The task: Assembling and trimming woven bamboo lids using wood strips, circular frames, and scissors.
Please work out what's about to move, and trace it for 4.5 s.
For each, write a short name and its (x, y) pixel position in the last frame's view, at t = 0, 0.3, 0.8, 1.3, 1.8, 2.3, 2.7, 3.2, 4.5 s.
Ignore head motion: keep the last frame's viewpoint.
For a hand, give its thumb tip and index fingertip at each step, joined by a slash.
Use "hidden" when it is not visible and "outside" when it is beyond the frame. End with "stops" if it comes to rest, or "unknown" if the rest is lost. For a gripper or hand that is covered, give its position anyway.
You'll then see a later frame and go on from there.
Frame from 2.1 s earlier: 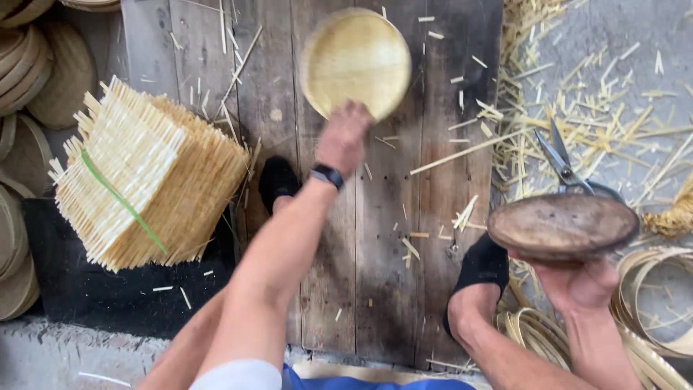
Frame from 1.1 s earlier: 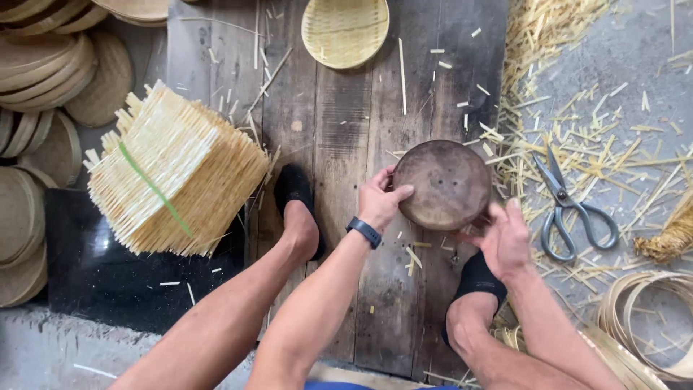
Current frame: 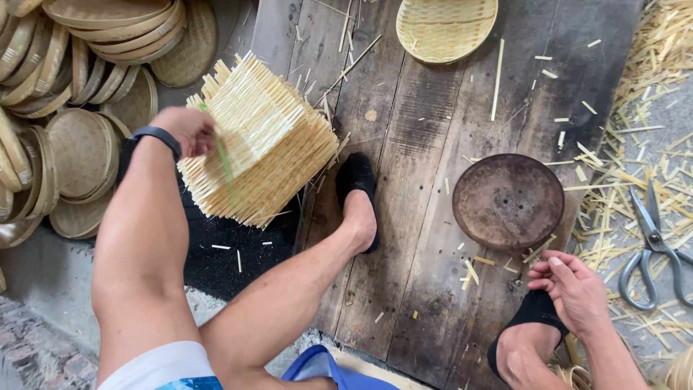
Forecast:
thin green strip: (222, 154) (187, 101) (186, 53) (182, 44) (182, 44) (182, 44) (182, 44) hidden hidden
woven bamboo mat: (244, 125) (244, 125) (244, 125) (198, 56) (548, 211) (535, 202) (532, 201) stops
left hand: (213, 122)/(211, 130) (158, 70)/(168, 75) (221, 83)/(191, 54) (148, 74)/(157, 87) (496, 269)/(517, 254) (476, 203)/(466, 193) (475, 202)/(461, 186) (456, 188)/(420, 159) (569, 196)/(546, 216)
right hand: (555, 261)/(545, 255) (570, 272)/(559, 267) (590, 276)/(577, 274) (577, 260)/(564, 256) (621, 239)/(590, 228) (581, 235)/(590, 224) (581, 232)/(598, 222) outside outside

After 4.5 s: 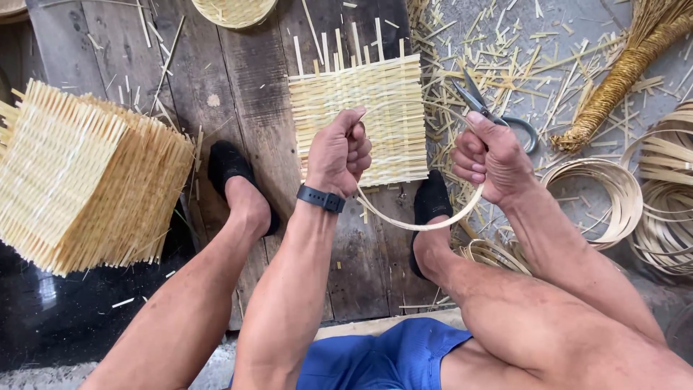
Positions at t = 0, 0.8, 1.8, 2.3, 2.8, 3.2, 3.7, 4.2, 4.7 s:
woven bamboo mat: (357, 119) (357, 119) (357, 119) (357, 119) (357, 119) (357, 119) (357, 119) (374, 124) (372, 111)
thin bamboo ring: (420, 173) (418, 163) (380, 122) (367, 128) (367, 132) (369, 138) (369, 141) (377, 135) (375, 122)
left hand: (360, 109)/(350, 134) (342, 122)/(373, 140) (308, 129)/(308, 116) (319, 133)/(314, 128) (321, 137)/(315, 132) (325, 145)/(316, 139) (323, 149)/(317, 145) (366, 96)/(367, 88) (360, 78)/(362, 75)
right hand: (475, 114)/(483, 148) (482, 108)/(476, 135) (444, 117)/(449, 92) (412, 117)/(415, 108) (411, 120)/(415, 115) (414, 124)/(419, 119) (414, 127)/(419, 122) (374, 177)/(373, 193) (377, 108)/(379, 94)

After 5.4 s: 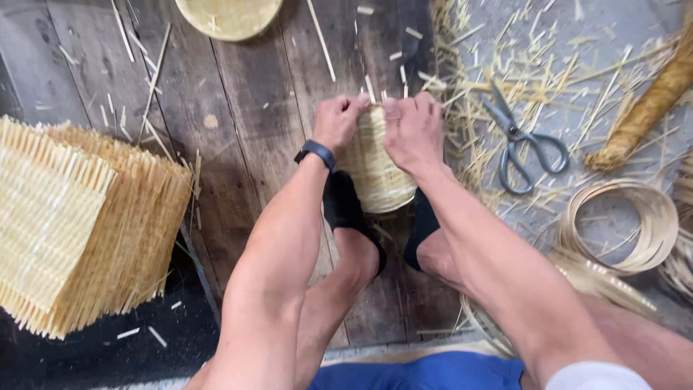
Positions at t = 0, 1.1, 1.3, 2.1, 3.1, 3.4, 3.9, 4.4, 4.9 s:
dark round wooden mold: hidden hidden hidden (397, 146) (396, 156) (394, 155) (388, 160) (392, 160) (396, 163)
woven bamboo mat: (379, 154) (381, 174) (378, 175) (414, 149) (412, 158) (409, 156) (404, 162) (407, 163) (412, 166)
thin bamboo ring: (379, 157) (381, 168) (376, 165) (397, 148) (396, 156) (394, 155) (388, 160) (392, 160) (396, 163)
large metal scissors: (518, 136) (518, 136) (518, 136) (498, 141) (535, 177) (490, 170) (467, 171) (468, 159) (461, 151)
left hand: (366, 92)/(361, 106) (326, 136)/(325, 157) (346, 160)/(325, 144) (423, 170)/(396, 107) (433, 173)/(375, 126) (432, 179)/(371, 130) (419, 177)/(374, 128) (421, 183)/(385, 124) (413, 194)/(402, 132)
right hand: (398, 93)/(407, 107) (375, 81)/(368, 75) (539, 128)/(541, 118) (503, 178)/(520, 155) (498, 201)/(489, 208) (467, 182)/(476, 205) (460, 191)/(492, 179) (472, 177)/(493, 167) (468, 165)/(491, 155)

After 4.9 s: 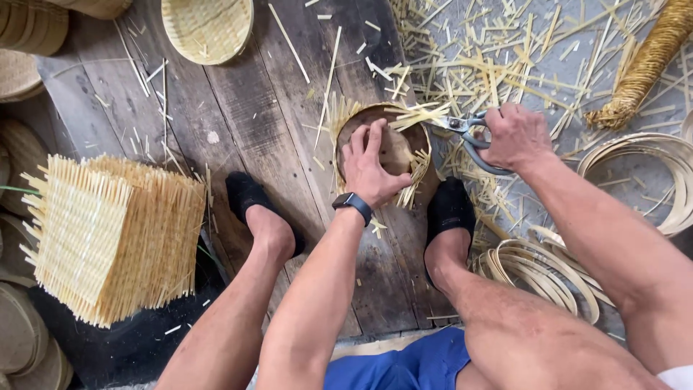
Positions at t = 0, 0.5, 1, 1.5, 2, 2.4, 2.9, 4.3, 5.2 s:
large metal scissors: (460, 127) (461, 120) (466, 111) (446, 114) (443, 114) (455, 116) (451, 116) (459, 122) (453, 122)
left hand: (406, 176)/(383, 117) (418, 161)/(355, 121) (414, 171)/(376, 112) (407, 182)/(396, 116) (377, 185)/(407, 127) (397, 176)/(373, 118) (375, 181)/(387, 125) (402, 168)/(360, 116) (402, 187)/(393, 124)
right hand: (471, 139)/(497, 126) (465, 140)/(501, 115) (470, 132)/(507, 107) (448, 135)/(484, 111) (468, 119)/(484, 106) (462, 133)/(497, 113) (458, 134)/(494, 112) (480, 136)/(498, 131) (473, 135)/(479, 110)

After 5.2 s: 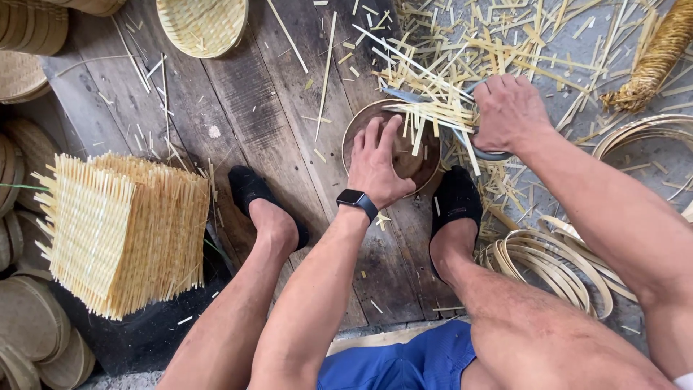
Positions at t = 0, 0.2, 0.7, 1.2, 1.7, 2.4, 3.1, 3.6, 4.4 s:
dark round wooden mold: (392, 147) (388, 147) (391, 148) (401, 152) (403, 158) (405, 140) (416, 159) (469, 143) (529, 145)
woven bamboo mat: hidden hidden hidden hidden hidden hidden (402, 143) (365, 147) (299, 50)
thin bamboo ring: (392, 147) (388, 148) (390, 149) (400, 153) (403, 157) (406, 138) (406, 145) (365, 147) (299, 50)
large metal scissors: (460, 114) (479, 109) (544, 84) stops
left hand: (408, 183)/(396, 118) (398, 185)/(399, 119) (384, 97)/(372, 100) (407, 100)/(400, 96) (361, 148)/(361, 144) (388, 177)/(391, 175) (373, 154)/(380, 142) (315, 148)/(339, 157) (291, 115)/(307, 109)
right hand: (482, 126)/(489, 99) (510, 121)/(511, 121) (492, 123)/(524, 99) (435, 134)/(440, 134) (446, 153)/(444, 149) (437, 159)/(438, 165) (409, 179)/(440, 143) (496, 155)/(467, 127) (552, 161)/(538, 126)

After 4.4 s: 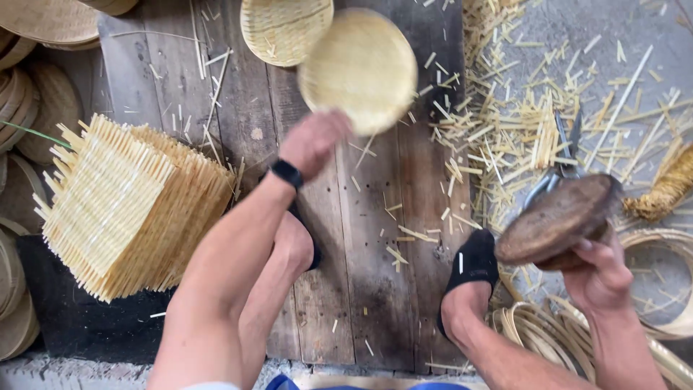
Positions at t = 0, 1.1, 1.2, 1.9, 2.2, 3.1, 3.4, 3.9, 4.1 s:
dark round wooden mold: (559, 220) (421, 197) (405, 193) (393, 198) (393, 198) hidden hidden hidden hidden
woven bamboo mat: (358, 71) (288, 23) stops
thin bamboo ring: (358, 71) (288, 23) stops
woven bamboo mat: (106, 200) (106, 200) (106, 200) (78, 208) (237, 145) (412, 178) (408, 178) (414, 179) (414, 179)
bunch of bamboo rings: (655, 284) (655, 284) (655, 284) (655, 284) (655, 284) (655, 284) (676, 273) outside outside
left hand: (332, 128)/(349, 127) (384, 184)/(382, 175) (375, 190)/(376, 180) (21, 204)/(24, 201) (251, 199)/(260, 191) (368, 189)/(362, 178) (365, 189)/(357, 181) (341, 177)/(303, 159) (331, 176)/(297, 159)
right hand: (577, 240)/(567, 204) (489, 183)/(446, 180) (445, 197)/(439, 191) (464, 210)/(456, 211) (483, 187)/(449, 190) (515, 188)/(525, 177) (604, 276)/(631, 272) (682, 267)/outside (690, 254)/outside

